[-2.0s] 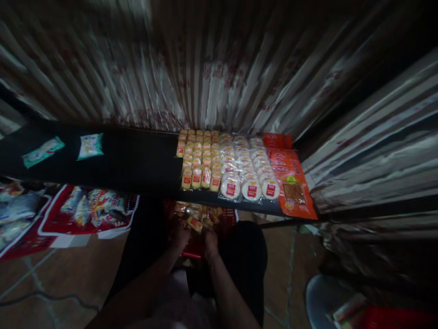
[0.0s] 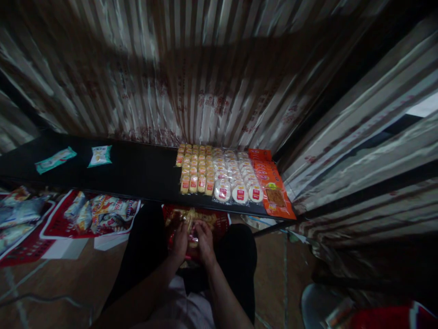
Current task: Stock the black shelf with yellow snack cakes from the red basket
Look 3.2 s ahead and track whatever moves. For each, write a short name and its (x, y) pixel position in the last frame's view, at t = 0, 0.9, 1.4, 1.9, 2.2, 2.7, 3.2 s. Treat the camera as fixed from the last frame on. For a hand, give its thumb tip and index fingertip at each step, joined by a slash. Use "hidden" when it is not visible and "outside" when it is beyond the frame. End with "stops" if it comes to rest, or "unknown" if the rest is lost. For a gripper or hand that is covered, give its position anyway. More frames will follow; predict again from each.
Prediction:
yellow wrapped snack cake: (191, 224) (194, 214) (197, 211) (196, 209) (191, 206) (175, 192) (172, 186)
right hand: (195, 222)/(194, 224) (199, 217)/(197, 216) (198, 218)/(197, 215) (192, 214)/(190, 212) (190, 212)/(192, 208) (180, 201)/(179, 196) (174, 196)/(173, 189)

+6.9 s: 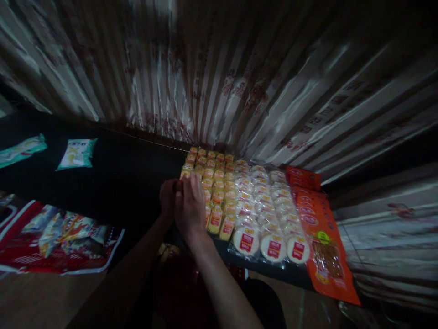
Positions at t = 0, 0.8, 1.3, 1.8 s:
left hand: (178, 185)/(180, 184) (184, 175)/(185, 165) unknown
right hand: (181, 194)/(184, 178) (193, 186)/(199, 173) (194, 184)/(200, 171) (202, 186)/(207, 175)

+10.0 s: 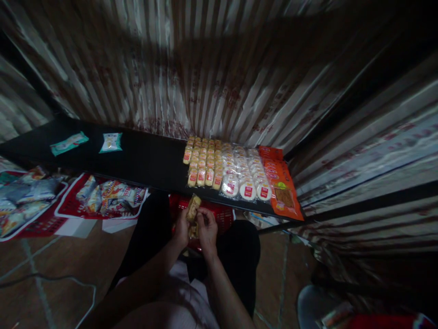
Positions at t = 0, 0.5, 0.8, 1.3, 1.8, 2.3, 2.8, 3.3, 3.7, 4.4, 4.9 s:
yellow wrapped snack cake: (194, 207) (186, 200) (180, 195) (178, 188) (179, 183) (180, 175) (184, 168) (186, 163) stops
right hand: (200, 214)/(197, 212) (193, 206)/(189, 204) (185, 200)/(182, 197) (181, 195)/(180, 191) (185, 189)/(184, 183) (185, 180)/(181, 177) (181, 172)/(176, 171) (179, 168)/(175, 165) (188, 166)/(184, 163) (193, 168)/(193, 163) (193, 170)/(193, 163)

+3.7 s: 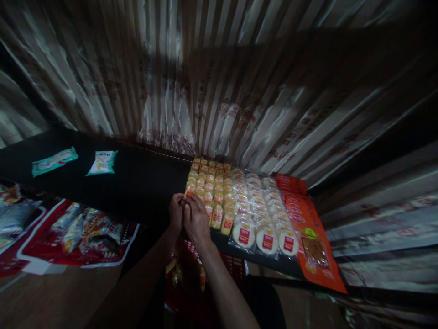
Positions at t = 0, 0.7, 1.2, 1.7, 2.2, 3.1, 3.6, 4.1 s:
left hand: (183, 199)/(184, 197) (185, 199)/(186, 194) (186, 200)/(186, 194) (185, 200)/(186, 194) (184, 199)/(184, 193) (178, 260)/(183, 259) (182, 279)/(186, 277) (184, 278)/(189, 271)
right hand: (188, 206)/(183, 198) (195, 205)/(194, 197) (194, 206)/(196, 197) (193, 208)/(196, 197) (194, 209)/(196, 197) (184, 274)/(180, 257) (189, 278)/(187, 266) (197, 277)/(195, 267)

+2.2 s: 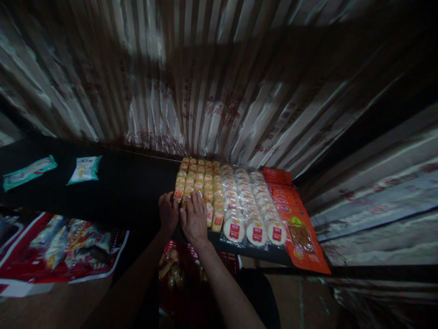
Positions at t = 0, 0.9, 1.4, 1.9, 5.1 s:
left hand: (174, 200)/(174, 194) (170, 262)/(176, 260) (177, 280)/(181, 278) (180, 279)/(185, 272) (184, 268)/(189, 262)
right hand: (184, 209)/(186, 197) (177, 276)/(172, 259) (184, 279)/(182, 267) (194, 276)/(191, 267) (200, 281)/(197, 270)

